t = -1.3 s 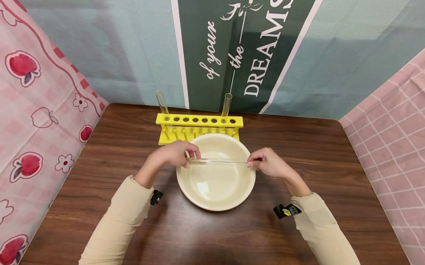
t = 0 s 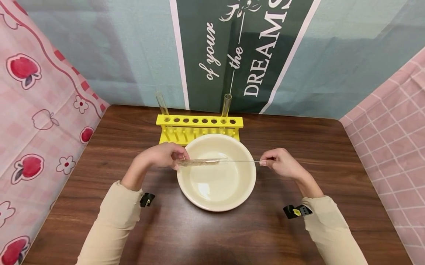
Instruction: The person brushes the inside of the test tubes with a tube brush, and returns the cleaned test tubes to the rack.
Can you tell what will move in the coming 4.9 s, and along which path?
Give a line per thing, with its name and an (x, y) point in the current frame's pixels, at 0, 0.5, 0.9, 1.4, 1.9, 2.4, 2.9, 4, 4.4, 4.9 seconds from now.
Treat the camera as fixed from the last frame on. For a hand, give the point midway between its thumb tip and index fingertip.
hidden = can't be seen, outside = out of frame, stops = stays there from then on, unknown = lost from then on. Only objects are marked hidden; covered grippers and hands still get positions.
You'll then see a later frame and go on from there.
clear glass test tube: (199, 162) (191, 162) (183, 162) (174, 162) (175, 162) (178, 162) (179, 164) (186, 166) (187, 165) (191, 164)
wire tube brush with tan bristles: (225, 161) (232, 162) (240, 161) (251, 159) (252, 158) (246, 162) (245, 164) (238, 167) (235, 166) (228, 166)
left hand: (184, 167) (176, 168) (167, 168) (156, 166) (157, 166) (159, 166) (159, 166) (167, 166) (170, 166) (174, 166)
right hand: (266, 166) (275, 167) (284, 168) (294, 169) (297, 167) (291, 169) (288, 171) (280, 174) (278, 174) (271, 172)

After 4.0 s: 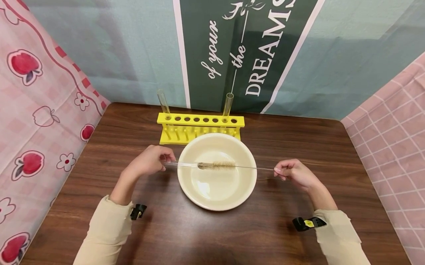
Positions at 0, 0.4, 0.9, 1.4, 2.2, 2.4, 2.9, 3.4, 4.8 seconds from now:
clear glass test tube: (187, 165) (188, 164) (192, 163) (196, 162) (205, 165) (209, 165) (213, 165) stops
wire tube brush with tan bristles: (239, 166) (236, 166) (229, 165) (222, 165) (217, 166) (218, 166) (218, 166) stops
left hand: (168, 164) (171, 165) (175, 165) (180, 165) (187, 165) (191, 166) (196, 167) (197, 167) (199, 168)
right hand: (281, 175) (279, 174) (272, 172) (266, 172) (257, 172) (256, 172) (255, 172) (255, 170) (257, 169)

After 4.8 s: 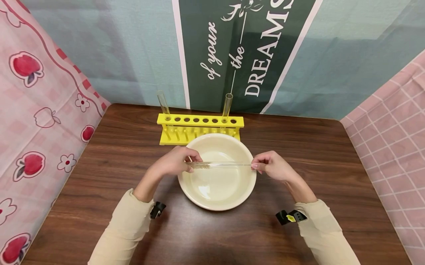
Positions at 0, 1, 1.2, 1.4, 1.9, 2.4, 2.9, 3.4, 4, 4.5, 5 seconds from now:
clear glass test tube: (212, 164) (211, 165) (211, 165) (210, 165) (208, 165) (205, 164) (200, 164) (197, 164) (195, 165) (186, 165) (184, 166)
wire tube brush with tan bristles: (220, 165) (220, 165) (220, 165) (220, 165) (219, 165) (221, 164) (223, 164) (225, 164) (228, 165) (242, 165) (247, 165)
left hand: (199, 168) (196, 170) (196, 170) (195, 170) (192, 169) (188, 169) (184, 169) (180, 168) (176, 169) (169, 170) (167, 171)
right hand: (257, 169) (257, 168) (257, 169) (257, 169) (256, 169) (262, 169) (267, 170) (269, 171) (274, 170) (286, 169) (292, 171)

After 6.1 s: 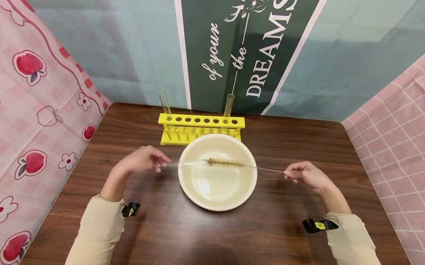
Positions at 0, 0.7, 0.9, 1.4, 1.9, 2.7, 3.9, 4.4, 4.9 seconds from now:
clear glass test tube: (182, 164) (186, 164) (187, 163) (189, 162) (194, 162) (205, 164) (210, 166) stops
wire tube brush with tan bristles: (248, 166) (242, 166) (239, 165) (235, 164) (231, 164) (218, 166) stops
left hand: (164, 168) (167, 165) (168, 165) (171, 164) (176, 164) (188, 165) (194, 170) stops
right hand: (292, 178) (286, 174) (282, 173) (277, 171) (274, 171) (256, 171) stops

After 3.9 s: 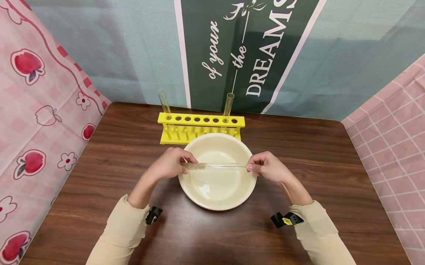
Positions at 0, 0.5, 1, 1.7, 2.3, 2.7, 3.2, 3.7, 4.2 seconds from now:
clear glass test tube: (210, 166) (210, 167) (210, 166) (207, 165) (199, 166) (199, 166) (190, 167) (188, 167) (186, 168)
wire tube brush with tan bristles: (216, 166) (218, 167) (219, 166) (221, 166) (227, 165) (230, 165) (240, 166) (244, 167) (247, 167)
left hand: (194, 170) (194, 170) (193, 170) (189, 170) (182, 171) (180, 171) (171, 172) (169, 172) (168, 173)
right hand: (253, 171) (254, 171) (255, 170) (263, 170) (273, 170) (275, 170) (285, 172) (289, 174) (293, 176)

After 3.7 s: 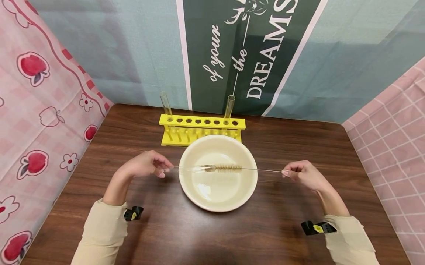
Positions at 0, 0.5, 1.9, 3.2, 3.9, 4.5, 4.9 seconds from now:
clear glass test tube: (189, 169) (187, 169) (190, 169) (203, 170) (212, 171) stops
wire tube brush with tan bristles: (244, 169) (247, 169) (241, 171) (218, 171) stops
left hand: (170, 174) (169, 174) (171, 172) (190, 174) (197, 175) stops
right hand: (290, 176) (293, 178) (288, 178) (260, 175) (254, 176) stops

